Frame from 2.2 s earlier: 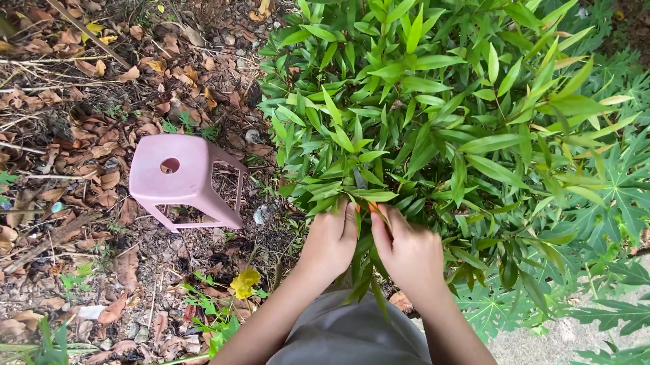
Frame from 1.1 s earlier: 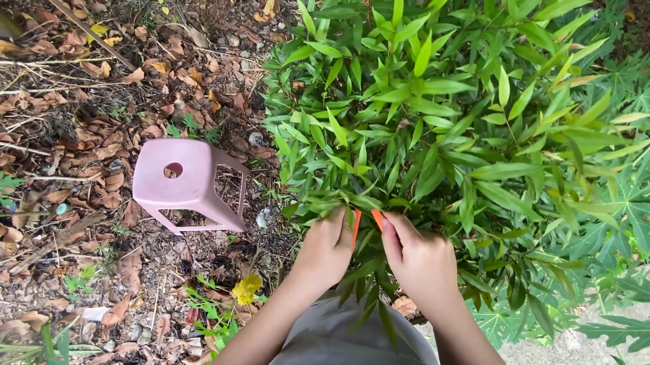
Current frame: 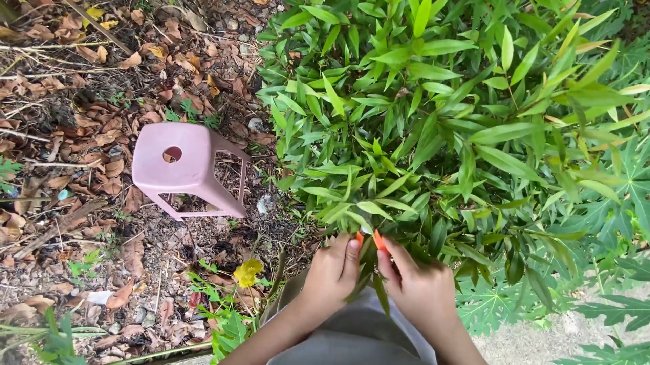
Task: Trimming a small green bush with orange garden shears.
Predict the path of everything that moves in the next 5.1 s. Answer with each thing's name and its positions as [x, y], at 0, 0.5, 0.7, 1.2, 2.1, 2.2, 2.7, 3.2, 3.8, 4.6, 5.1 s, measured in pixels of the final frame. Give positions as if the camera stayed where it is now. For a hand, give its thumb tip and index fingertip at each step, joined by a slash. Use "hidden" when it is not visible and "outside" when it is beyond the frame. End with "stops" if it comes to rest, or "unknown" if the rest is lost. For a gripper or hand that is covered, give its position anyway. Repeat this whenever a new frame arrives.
orange-handled garden shears: [368, 231] [354, 238] [365, 226] [367, 194] [372, 241] [376, 242] [396, 241] [423, 243] [423, 253] [422, 231] [411, 236]
left hand: [355, 243]/[352, 248] [341, 258]/[341, 257] [351, 237]/[350, 240] [354, 205]/[353, 208] [366, 258]/[361, 257] [369, 260]/[365, 257] [389, 260]/[385, 256] [409, 252]/[402, 254] [412, 265]/[404, 266] [415, 242]/[408, 241] [405, 252]/[399, 254]
right hand: [382, 254]/[382, 239] [371, 260]/[370, 246] [380, 248]/[380, 235] [381, 216]/[381, 204] [378, 271]/[382, 253] [381, 272]/[385, 255] [395, 273]/[404, 253] [425, 274]/[434, 255] [424, 286]/[433, 268] [418, 260]/[428, 243] [412, 268]/[419, 252]

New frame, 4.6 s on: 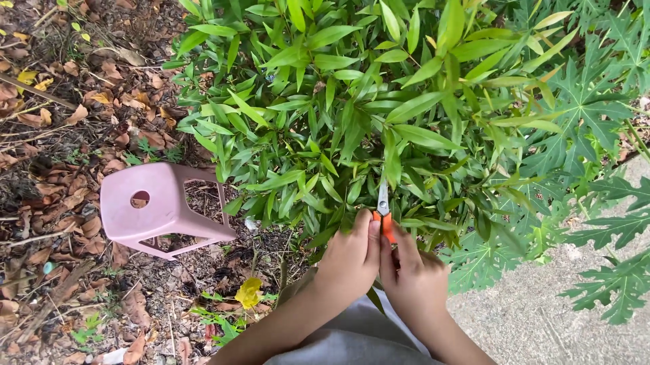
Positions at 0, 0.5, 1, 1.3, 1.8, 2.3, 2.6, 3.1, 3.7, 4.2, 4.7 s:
orange-handled garden shears: [383, 210] [373, 218] [366, 246] [359, 239] [365, 239] [373, 222] [372, 215] [366, 214] [362, 203] [368, 238] [369, 216]
left hand: [377, 223]/[373, 224] [370, 235]/[367, 238] [352, 261]/[351, 261] [347, 254]/[344, 255] [359, 258]/[355, 257] [361, 235]/[356, 236] [368, 232]/[363, 230] [353, 226]/[349, 229] [358, 220]/[353, 219] [355, 252]/[353, 252] [358, 232]/[355, 231]
right hand: [385, 240]/[391, 221] [381, 250]/[383, 232] [385, 271]/[387, 255] [373, 267]/[375, 252] [369, 276]/[375, 253] [385, 252]/[389, 235] [378, 245]/[382, 231] [379, 241]/[381, 227] [366, 232]/[370, 216] [378, 266]/[381, 247] [375, 243]/[382, 239]

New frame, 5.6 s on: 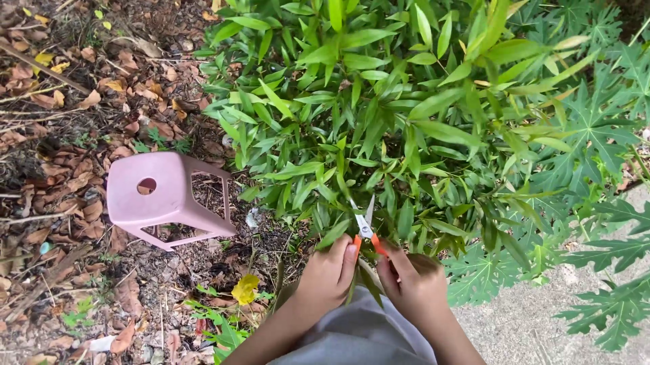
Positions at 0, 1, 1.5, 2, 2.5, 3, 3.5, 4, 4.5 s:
orange-handled garden shears: [366, 232] [362, 238] [358, 254] [382, 261] [410, 258] [413, 269] [412, 267] [403, 250] [424, 242]
left hand: [354, 249]/[352, 248] [351, 253]/[348, 254] [345, 268]/[342, 264] [370, 277]/[368, 273] [402, 272]/[399, 270] [406, 284]/[403, 280] [402, 281]/[398, 281] [393, 265]/[393, 259] [415, 258]/[412, 253]
right hand: [382, 258]/[380, 240] [373, 265]/[378, 249] [361, 290]/[369, 264] [385, 298]/[395, 272] [407, 286]/[418, 269] [413, 297]/[422, 279] [410, 293]/[421, 277] [404, 279]/[415, 262] [428, 272]/[438, 253]

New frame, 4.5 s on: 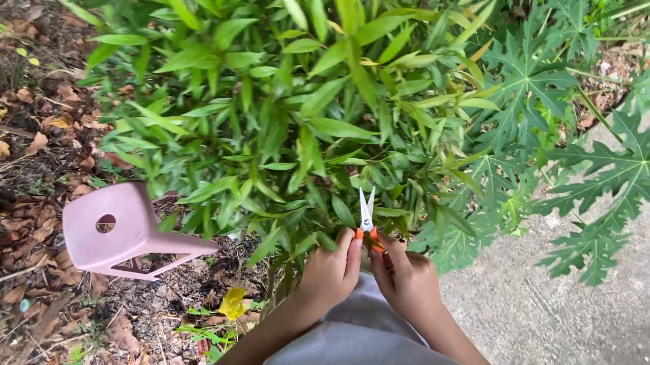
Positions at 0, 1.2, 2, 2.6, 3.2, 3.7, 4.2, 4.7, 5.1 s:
orange-handled garden shears: [367, 226] [403, 214] [395, 212] [400, 207] [403, 217] [385, 221] [393, 219] [391, 197] [391, 199]
left hand: [359, 243]/[356, 239] [397, 224]/[389, 228] [385, 218]/[391, 214] [392, 215]/[389, 220] [394, 225]/[389, 224] [376, 224]/[382, 219] [385, 225]/[379, 230] [387, 205]/[386, 199] [387, 214]/[384, 215]
right hand: [376, 255]/[381, 234] [411, 241]/[414, 225] [393, 241]/[400, 227] [392, 232]/[401, 223] [393, 245]/[403, 235] [381, 250]/[389, 236] [391, 248]/[398, 236] [392, 224]/[398, 215] [391, 225]/[397, 217]

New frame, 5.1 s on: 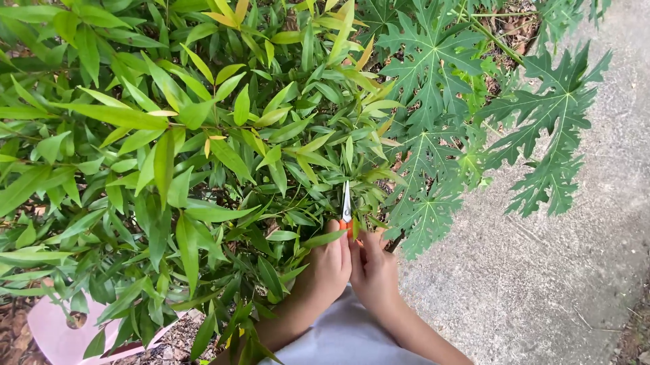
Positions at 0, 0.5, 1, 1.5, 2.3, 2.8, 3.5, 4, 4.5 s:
orange-handled garden shears: [346, 218] [347, 211] [346, 207] [349, 209] [352, 215] [348, 228] [343, 211] [343, 211] [340, 205]
left hand: [346, 236]/[343, 238] [342, 228]/[340, 229] [345, 222]/[346, 221] [344, 224]/[341, 228] [353, 232]/[346, 234] [344, 244]/[341, 243] [343, 230]/[341, 227] [338, 227]/[336, 226] [342, 225]/[337, 222]
right hand: [354, 244]/[358, 235] [363, 232]/[363, 222] [353, 233]/[357, 227] [362, 230]/[363, 219] [357, 244]/[357, 233] [364, 249]/[363, 241] [348, 234]/[354, 230] [356, 232]/[357, 220] [346, 230]/[350, 227]

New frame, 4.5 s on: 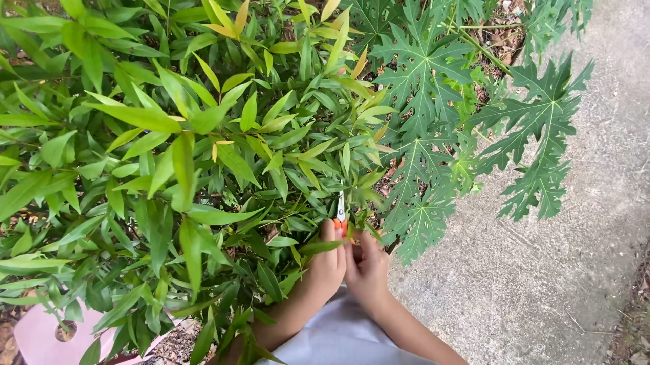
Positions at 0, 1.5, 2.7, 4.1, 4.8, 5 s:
orange-handled garden shears: [340, 217] [348, 238] [335, 227] [337, 215] [334, 210] [337, 208]
left hand: [343, 238]/[337, 235] [343, 252]/[340, 254] [333, 244]/[330, 232] [332, 243]/[327, 217] [330, 228]/[329, 212] [336, 222]/[337, 210]
right hand: [346, 242]/[350, 239] [360, 260]/[359, 249] [336, 251]/[339, 245] [338, 239]/[341, 233] [344, 226]/[343, 221] [344, 224]/[343, 219]

